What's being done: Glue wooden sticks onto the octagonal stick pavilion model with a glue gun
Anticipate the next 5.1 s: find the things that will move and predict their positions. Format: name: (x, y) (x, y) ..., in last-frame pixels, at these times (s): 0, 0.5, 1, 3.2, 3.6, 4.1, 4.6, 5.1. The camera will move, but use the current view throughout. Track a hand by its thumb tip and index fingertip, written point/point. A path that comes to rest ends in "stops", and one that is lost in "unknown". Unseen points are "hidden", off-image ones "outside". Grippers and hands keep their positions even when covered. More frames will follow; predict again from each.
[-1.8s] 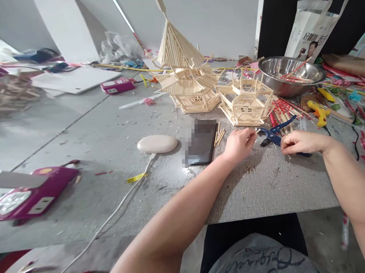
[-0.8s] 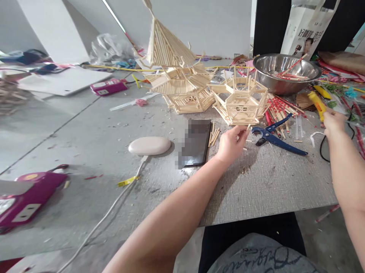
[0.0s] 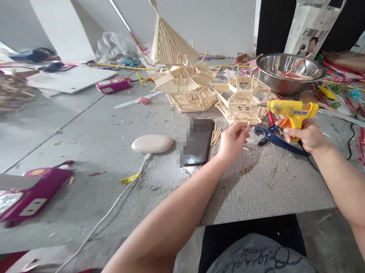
yellow hot glue gun: (293, 111) (285, 124) (286, 124) (287, 90) (278, 90) stops
right hand: (285, 129)/(282, 124) (279, 132)/(278, 135) (280, 131)/(274, 130) (279, 101)/(285, 105) (269, 99)/(281, 108) (270, 99)/(282, 108) (269, 100)/(283, 108) (272, 100)/(280, 105)

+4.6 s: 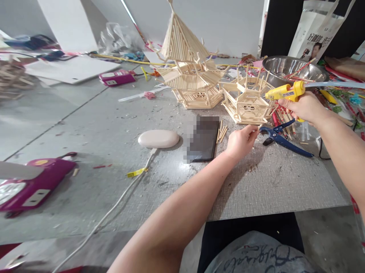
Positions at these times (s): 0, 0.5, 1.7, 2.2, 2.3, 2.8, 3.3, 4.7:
yellow hot glue gun: (289, 93) (290, 93) (314, 90) (336, 109) (330, 109) (326, 110) (320, 110) (320, 110)
short wooden stick: (259, 127) (259, 128) (259, 127) (258, 127) (256, 126) (254, 124) (255, 125) (266, 101)
left hand: (257, 132)/(258, 132) (257, 133)/(257, 132) (256, 133)/(257, 132) (257, 132)/(257, 132) (256, 131)/(256, 131) (260, 126)/(252, 129) (257, 122)/(248, 129) (260, 133)/(257, 136)
right hand: (277, 101)/(289, 109) (279, 101)/(286, 107) (301, 95)/(301, 100) (333, 105)/(333, 109) (328, 106)/(328, 110) (298, 108)/(298, 110) (253, 130)/(256, 133) (267, 103)/(273, 105)

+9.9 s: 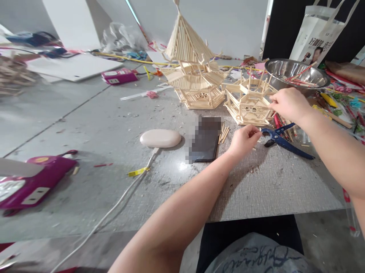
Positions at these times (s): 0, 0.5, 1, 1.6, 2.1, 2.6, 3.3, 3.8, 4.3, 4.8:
short wooden stick: hidden (254, 140) (258, 139) (263, 137) (259, 132) (259, 130) (258, 125) (255, 121) stops
left hand: (260, 134)/(258, 138) (251, 140)/(251, 140) (252, 138)/(251, 140) (264, 141)/(263, 145) (257, 136)/(255, 140) (258, 135)/(257, 138) (259, 128)/(259, 131) (255, 125)/(254, 129) stops
right hand: (271, 104)/(271, 107) (280, 125)/(278, 128) (268, 135)/(264, 135) (274, 133)/(274, 128) (308, 118)/(309, 121) unknown

